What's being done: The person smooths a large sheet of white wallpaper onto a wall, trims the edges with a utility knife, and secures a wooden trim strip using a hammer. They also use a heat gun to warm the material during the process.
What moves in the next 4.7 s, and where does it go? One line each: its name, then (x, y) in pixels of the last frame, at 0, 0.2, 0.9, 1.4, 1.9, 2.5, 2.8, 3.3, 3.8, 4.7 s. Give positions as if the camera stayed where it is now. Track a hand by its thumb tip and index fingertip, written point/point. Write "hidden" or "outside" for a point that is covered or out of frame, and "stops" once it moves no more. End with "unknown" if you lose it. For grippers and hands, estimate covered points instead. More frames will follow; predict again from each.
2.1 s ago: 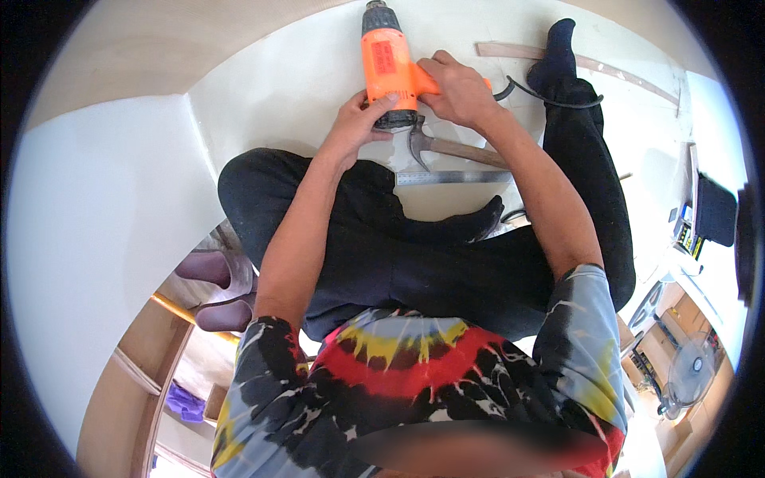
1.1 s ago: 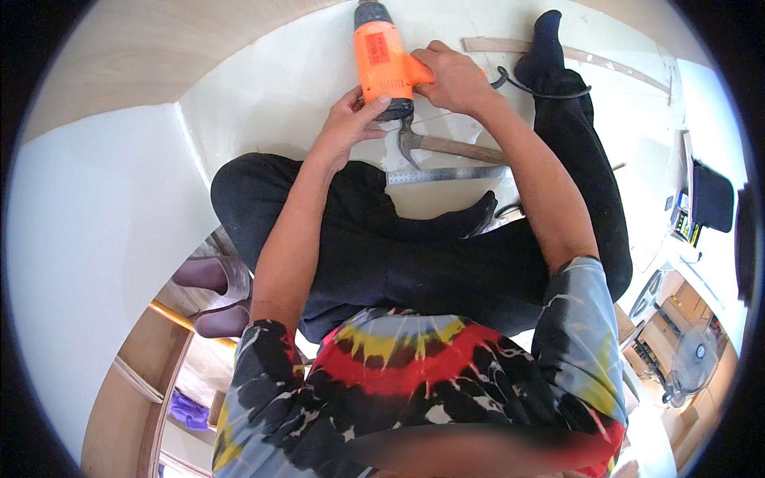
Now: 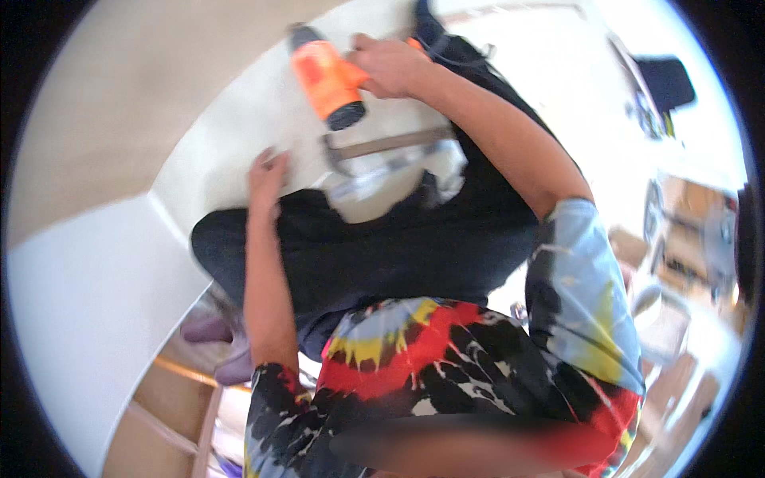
orange heat gun: (326, 79) (445, 37) (558, 161) (555, 188) (561, 159) (558, 137) (558, 137) hidden hidden hidden
long wooden trim strip: (508, 8) (508, 8) (508, 8) (508, 8) (508, 8) (430, 25) (398, 34) (329, 57) (313, 57) hidden
left hand: (287, 155)/(272, 151) (287, 155)/(271, 149) (223, 109)/(223, 110) (171, 96)/(197, 91) (258, 77)/(254, 77) (351, 63)/(349, 56) (279, 103)/(281, 91) (209, 141)/(202, 134) (210, 138)/(204, 131) (198, 119)/(192, 119)
right hand: (365, 84)/(356, 64) (476, 48)/(474, 20) (537, 196)/(545, 194) (524, 217)/(533, 216) (559, 167)/(566, 162) (397, 174)/(387, 165) (393, 174)/(381, 165) (397, 165)/(381, 157) (366, 46)/(369, 41) (341, 10)/outside

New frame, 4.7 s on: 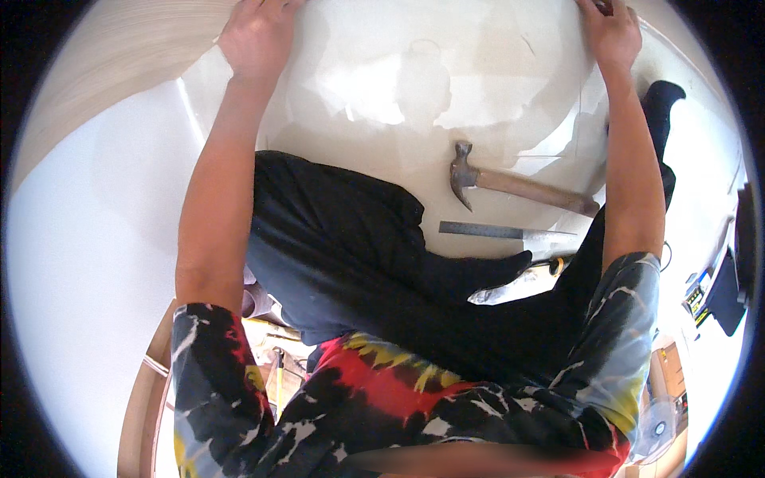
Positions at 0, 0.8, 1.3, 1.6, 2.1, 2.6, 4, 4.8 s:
claw hammer with wooden handle: (521, 186) (511, 109) (494, 50) (507, 69) (510, 57) (490, 39) (494, 85) (505, 92)
long wooden trim strip: hidden (601, 2) outside outside outside outside outside (621, 6)
left hand: (294, 2)/outside (304, 2)/(287, 1) (315, 12)/(304, 1) (310, 7)/outside outside outside outside outside
right hand: outside (503, 121)/(501, 96) (476, 58)/(480, 35) (488, 78)/(494, 54) (490, 66)/(497, 43) (478, 50)/(476, 25) (476, 91)/(480, 65) (488, 102)/(495, 79)

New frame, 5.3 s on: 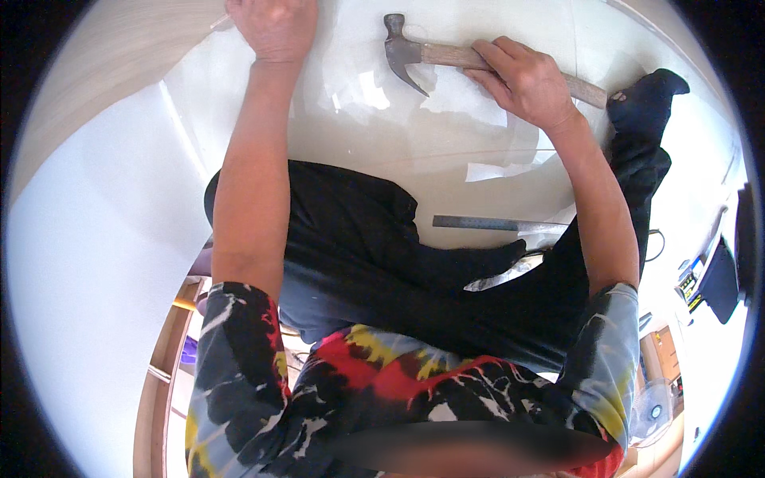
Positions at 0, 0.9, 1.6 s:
claw hammer with wooden handle: (493, 61) (491, 8) (487, 141)
long wooden trim strip: (624, 8) (624, 9) (629, 24)
left hand: outside outside (332, 3)/outside
right hand: (473, 74)/(478, 51) (462, 23)/(470, 6) (462, 152)/(479, 136)

